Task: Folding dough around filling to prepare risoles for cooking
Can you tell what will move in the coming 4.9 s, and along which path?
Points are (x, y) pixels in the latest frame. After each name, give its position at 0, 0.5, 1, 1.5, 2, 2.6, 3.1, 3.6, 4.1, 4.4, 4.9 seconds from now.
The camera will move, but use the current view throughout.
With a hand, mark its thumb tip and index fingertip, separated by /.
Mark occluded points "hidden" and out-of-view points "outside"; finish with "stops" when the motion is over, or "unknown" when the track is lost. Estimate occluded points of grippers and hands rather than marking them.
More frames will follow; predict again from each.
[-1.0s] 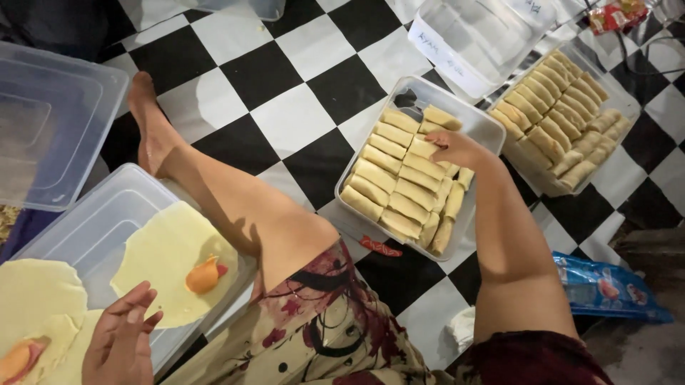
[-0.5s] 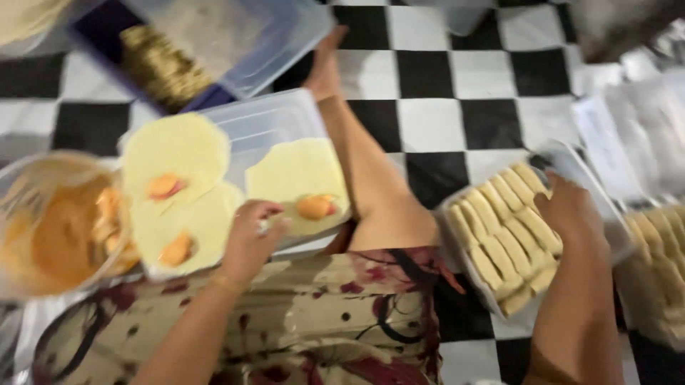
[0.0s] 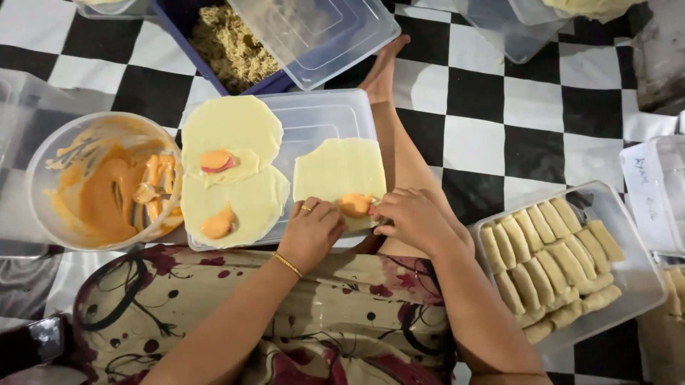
pale yellow dough wrapper with filling: (340, 182) (336, 179) (334, 171) (333, 169) (338, 171) (353, 165) (354, 166) (355, 165) (358, 165) (354, 168) (349, 171)
left hand: (345, 228)/(338, 220) (346, 230)/(341, 222) (338, 197)/(334, 192) (334, 189)/(329, 184) (314, 213)/(309, 207) (361, 206)/(363, 188) (371, 218)/(373, 188) (373, 219)/(374, 187) (382, 226)/(377, 185) (345, 176)/(334, 154) (325, 170)/(318, 164)
right hand: (378, 230)/(384, 222) (374, 214)/(379, 214) (373, 188)/(377, 185) (363, 192)/(357, 189) (361, 205)/(346, 199) (397, 194)/(392, 187) (389, 176)/(387, 151) (386, 180)/(388, 172) (389, 177)/(392, 163) (379, 173)/(383, 152) (364, 185)/(362, 165)

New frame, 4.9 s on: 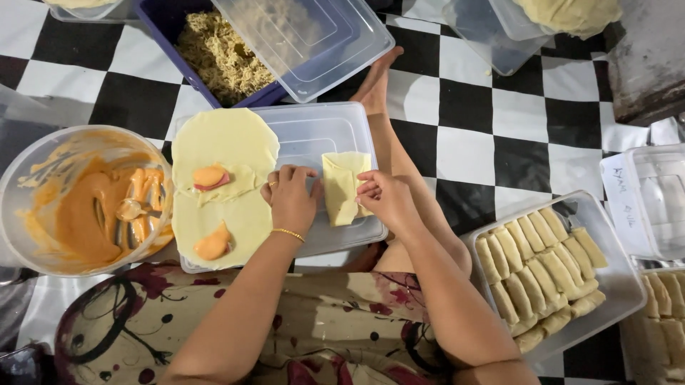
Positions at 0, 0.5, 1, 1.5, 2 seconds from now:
left hand: (320, 185)/(314, 179) (352, 215)/(343, 199) (354, 219)/(345, 202) (346, 211)/(339, 198) (332, 176)/(319, 179)
right hand: (361, 201)/(358, 180) (373, 211)/(369, 194) (388, 207)/(389, 199) (365, 213)/(361, 206) (368, 213)/(357, 196)

